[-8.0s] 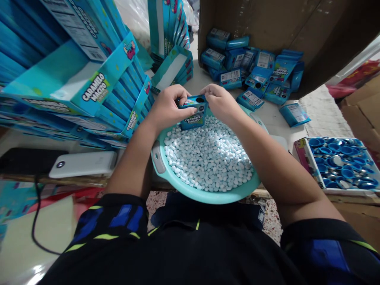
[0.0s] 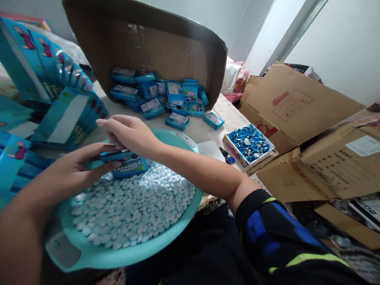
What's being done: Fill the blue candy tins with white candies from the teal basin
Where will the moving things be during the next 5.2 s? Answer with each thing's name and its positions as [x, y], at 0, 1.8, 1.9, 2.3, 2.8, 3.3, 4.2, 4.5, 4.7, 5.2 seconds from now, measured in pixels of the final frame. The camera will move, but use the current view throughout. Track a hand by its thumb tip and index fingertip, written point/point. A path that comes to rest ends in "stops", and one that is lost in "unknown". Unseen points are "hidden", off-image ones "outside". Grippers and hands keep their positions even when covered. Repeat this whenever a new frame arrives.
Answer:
handful of white candies: hidden hidden hidden hidden [138, 145] hidden hidden hidden [131, 141] [133, 134]
right hand: [82, 103]/[113, 135] [88, 128]/[119, 137] [93, 128]/[119, 138] [98, 120]/[123, 135] [117, 122]/[131, 132] [109, 132]/[124, 141] [105, 132]/[122, 141] [103, 129]/[122, 139] [106, 125]/[122, 137] [110, 113]/[122, 128]

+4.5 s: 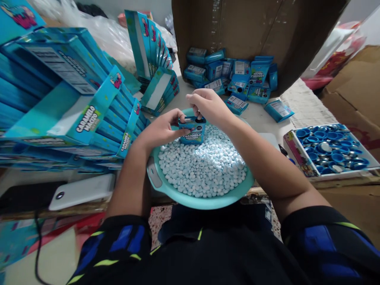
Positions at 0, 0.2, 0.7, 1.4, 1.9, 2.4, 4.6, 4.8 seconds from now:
blue candy tin: [192, 131] [193, 131] [193, 130] [193, 129] [193, 129] [193, 130] hidden [180, 122]
right hand: [182, 95]/[194, 107] [186, 92]/[195, 104] [190, 81]/[197, 95] [188, 85]/[195, 99] [185, 85]/[194, 98] [190, 91]/[194, 97] [193, 134]/[199, 135] [193, 143]/[198, 137]

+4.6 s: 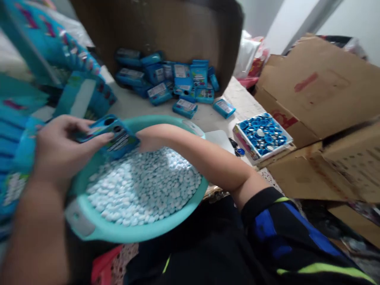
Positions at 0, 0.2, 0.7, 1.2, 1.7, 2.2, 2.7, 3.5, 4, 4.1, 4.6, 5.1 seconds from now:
blue candy tin: hidden [116, 143] [118, 144] [119, 146] [120, 147] [120, 145] [120, 146] [122, 148] [128, 158] [127, 158] [123, 154] [125, 155]
handful of white candies: hidden hidden hidden hidden hidden hidden hidden [137, 119] [130, 129] [130, 130] [134, 128] hidden
right hand: [139, 153]/[146, 153] [143, 163]/[150, 154] [150, 169]/[149, 162] [153, 155]/[152, 161] [128, 125]/[125, 123] [151, 141]/[149, 142] [145, 177]/[154, 166] [107, 104]/[132, 115] [99, 104]/[120, 122] [99, 101]/[119, 122] [105, 92]/[120, 114] [78, 109]/[92, 107]

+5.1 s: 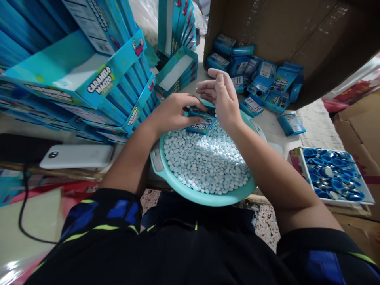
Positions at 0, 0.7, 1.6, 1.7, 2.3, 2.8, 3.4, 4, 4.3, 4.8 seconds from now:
blue candy tin: [199, 121] [198, 110] [289, 147] [292, 147] stops
few white candies: hidden hidden hidden hidden hidden [232, 130] [226, 129] [255, 126] [307, 132] [305, 130]
left hand: [205, 122]/[207, 114] [202, 112]/[196, 98] unknown
right hand: [201, 70]/[198, 71] [194, 108]/[194, 93] [284, 152]/[299, 137] [304, 161]/[328, 148] [305, 179]/[306, 172] [302, 178]/[298, 174] [292, 159]/[328, 144] [299, 177]/[321, 172] [297, 177]/[310, 173] [301, 177]/[316, 172]

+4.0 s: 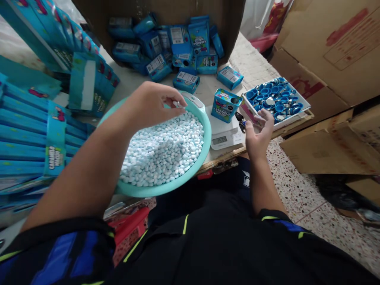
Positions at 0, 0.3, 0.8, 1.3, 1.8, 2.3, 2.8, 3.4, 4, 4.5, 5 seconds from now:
blue candy tin: [226, 106] [226, 106] [226, 106] [226, 106] [226, 106] [226, 106] [222, 109] outside outside outside outside
few white candies: [177, 104] [222, 85] [219, 84] [215, 83] hidden hidden hidden hidden hidden hidden hidden
left hand: [187, 109]/[184, 109] [226, 94]/[227, 93] [237, 94]/[234, 93] [228, 89]/[220, 91] [185, 114]/[181, 117] [183, 121]/[180, 122] [183, 113]/[186, 101] unknown
right hand: [247, 124]/[259, 110] [248, 124]/[256, 115] [249, 123]/[258, 112] [249, 124]/[259, 112] [249, 126]/[257, 113] [249, 126]/[254, 116] [225, 110]/[230, 92] [146, 136]/[138, 114] [149, 146]/[140, 129] [149, 154]/[139, 142] [175, 81]/[171, 73]

